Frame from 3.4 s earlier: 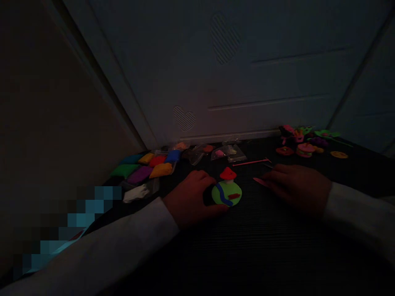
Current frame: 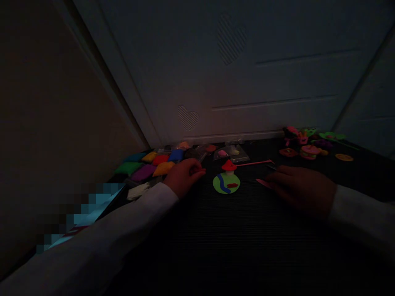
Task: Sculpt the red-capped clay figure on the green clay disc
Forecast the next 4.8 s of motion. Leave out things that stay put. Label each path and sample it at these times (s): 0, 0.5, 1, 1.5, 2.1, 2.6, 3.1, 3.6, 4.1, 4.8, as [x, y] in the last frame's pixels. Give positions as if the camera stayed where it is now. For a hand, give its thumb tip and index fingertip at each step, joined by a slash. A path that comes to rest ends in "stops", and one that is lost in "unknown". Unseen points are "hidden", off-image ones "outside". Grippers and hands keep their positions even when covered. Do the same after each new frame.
pink plastic clay knife: [264, 183] [264, 183] [264, 183] [266, 186] [269, 188] [261, 198] [253, 207] [251, 209] [254, 209] [281, 184]
left hand: [206, 172]/[202, 172] [238, 197]/[235, 204] [250, 216]/[249, 218] [243, 210]/[239, 210] [232, 216]/[239, 208] [237, 221]/[244, 222] [237, 218]/[247, 221] [239, 218]/[249, 216] [241, 219]/[245, 211] [212, 185]/[212, 180]
right hand: [272, 184]/[266, 181] [275, 188]/[265, 182] [254, 213]/[248, 207] [263, 199]/[255, 188] [271, 188]/[271, 188] [269, 203]/[262, 202] [270, 220]/[263, 222] [268, 223]/[258, 220] [266, 220]/[257, 211] [287, 190]/[288, 188]

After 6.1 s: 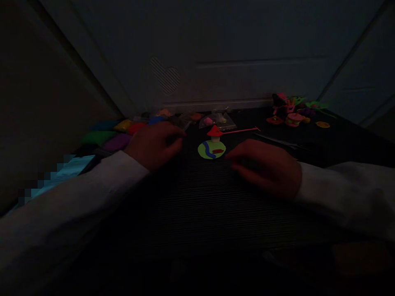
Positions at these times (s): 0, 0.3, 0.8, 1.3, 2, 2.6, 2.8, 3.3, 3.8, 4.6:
tiny reddish-brown clay piece: [233, 169] [231, 165] [233, 174] hidden hidden hidden hidden [233, 189] [232, 177] [231, 183]
left hand: [185, 143]/[185, 138] [228, 169]/[231, 169] [233, 174]/[232, 176] [233, 176]/[230, 178] [232, 177]/[231, 177] [220, 162]/[219, 169] [202, 147]/[204, 157] [201, 144]/[202, 156] [201, 144]/[201, 157] [196, 137]/[197, 148]
right hand: [240, 168]/[228, 159] [243, 172]/[235, 152] [242, 176]/[234, 153] [239, 178]/[232, 174] [238, 178]/[232, 171] [240, 178]/[231, 176] [244, 187]/[234, 185] [251, 209]/[231, 189] [250, 210]/[230, 183] [246, 192]/[226, 173]

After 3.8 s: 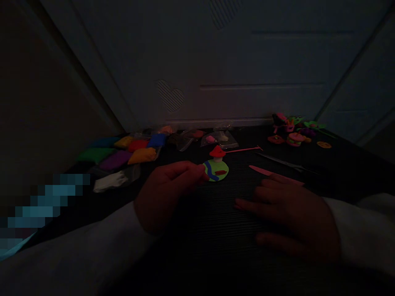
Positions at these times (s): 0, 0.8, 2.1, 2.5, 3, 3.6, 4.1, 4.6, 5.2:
tiny reddish-brown clay piece: [238, 202] [237, 211] [235, 212] [236, 208] hidden hidden hidden hidden hidden
left hand: [205, 168]/[205, 181] [200, 160]/[201, 170] [193, 151]/[193, 161] [204, 162]/[204, 170] [210, 170]/[210, 180] [212, 171]/[210, 180] stops
right hand: [259, 245]/[235, 210] [254, 223]/[231, 199] [241, 219]/[231, 209] [241, 212]/[237, 209] [241, 214]/[237, 213] [241, 218]/[239, 215] [240, 219]/[237, 217] stops

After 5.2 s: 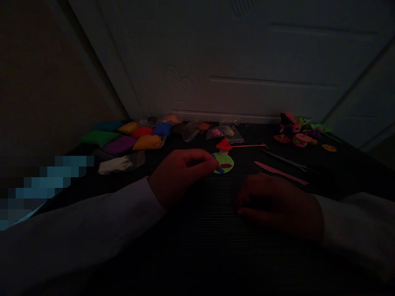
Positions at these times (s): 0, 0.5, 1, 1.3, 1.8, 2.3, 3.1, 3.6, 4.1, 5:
tiny reddish-brown clay piece: hidden hidden hidden [240, 205] [241, 197] [242, 191] [242, 185] hidden hidden hidden
left hand: [220, 164]/[217, 172] [219, 164]/[217, 172] [221, 167]/[218, 174] [222, 168]/[218, 174] [239, 199]/[237, 198] [241, 194]/[238, 198] [244, 189]/[243, 195] [244, 187]/[243, 192] stops
right hand: [242, 213]/[238, 211] [243, 211]/[239, 210] [246, 212]/[239, 204] [250, 209]/[243, 208] [249, 202]/[241, 199] [249, 196]/[243, 189] [244, 197]/[239, 177] stops

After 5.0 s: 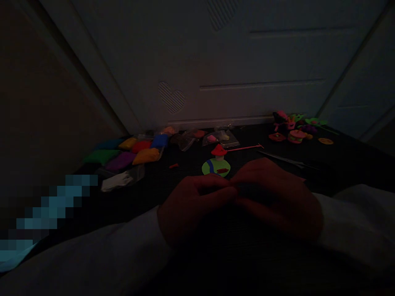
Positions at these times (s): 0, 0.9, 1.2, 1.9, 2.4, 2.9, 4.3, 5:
tiny reddish-brown clay piece: hidden hidden hidden hidden hidden [234, 189] hidden [241, 208]
bag of green clay: [101, 156] [101, 156] [101, 156] [101, 156] [101, 156] [101, 156] [96, 150] [222, 121]
left hand: [239, 190]/[239, 194] [239, 188]/[239, 194] [238, 189]/[239, 195] [237, 189]/[239, 193] [235, 186]/[237, 190] [223, 172]/[223, 174] [112, 143]/[107, 141] [218, 134]/[220, 115]
right hand: [241, 202]/[231, 183] [240, 200]/[231, 182] [241, 201]/[232, 183] [240, 200]/[233, 181] [241, 202]/[231, 181] [243, 201]/[234, 184] [244, 197]/[236, 186] [229, 125]/[226, 136]

